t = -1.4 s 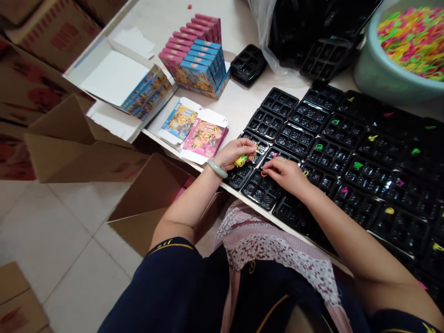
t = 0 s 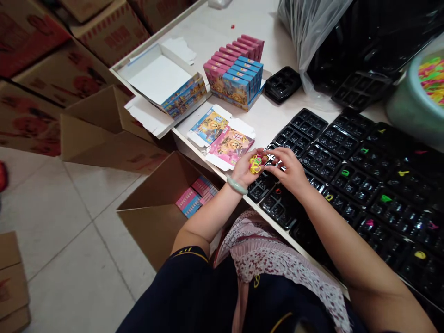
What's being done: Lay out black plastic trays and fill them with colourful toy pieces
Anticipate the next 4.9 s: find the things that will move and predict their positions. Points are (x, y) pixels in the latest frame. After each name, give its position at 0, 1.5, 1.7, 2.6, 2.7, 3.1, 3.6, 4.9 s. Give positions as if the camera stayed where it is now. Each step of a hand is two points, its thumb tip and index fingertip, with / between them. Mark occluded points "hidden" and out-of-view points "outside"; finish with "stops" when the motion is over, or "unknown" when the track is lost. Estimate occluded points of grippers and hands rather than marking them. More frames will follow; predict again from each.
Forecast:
bunch of colourful toy pieces: (255, 165) (270, 157) (269, 157) (279, 138) (281, 138) (286, 129) (301, 136) (309, 139)
yellow toy piece: hidden (279, 150) (282, 148) hidden hidden hidden (315, 105) (315, 105)
left hand: (258, 151)/(263, 150) (279, 140)/(278, 145) (284, 145)/(280, 145) (294, 131)/(289, 129) (296, 126)/(294, 125) (295, 115)/(297, 118) (313, 118)/(314, 126) (328, 131)/(320, 129)
right hand: (265, 166)/(262, 154) (277, 150)/(277, 147) (278, 149)/(280, 147) (291, 129)/(289, 127) (296, 123)/(293, 124) (302, 110)/(300, 107) (311, 127)/(310, 127) (330, 130)/(324, 133)

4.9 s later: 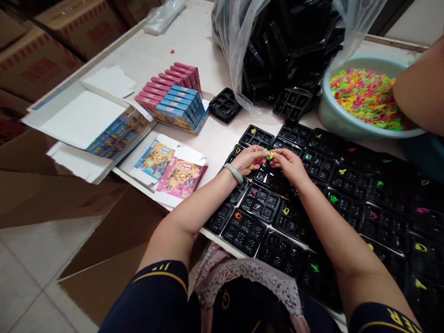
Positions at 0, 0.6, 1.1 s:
right hand: (271, 153)/(270, 153) (273, 155)/(270, 153) (266, 160)/(266, 155)

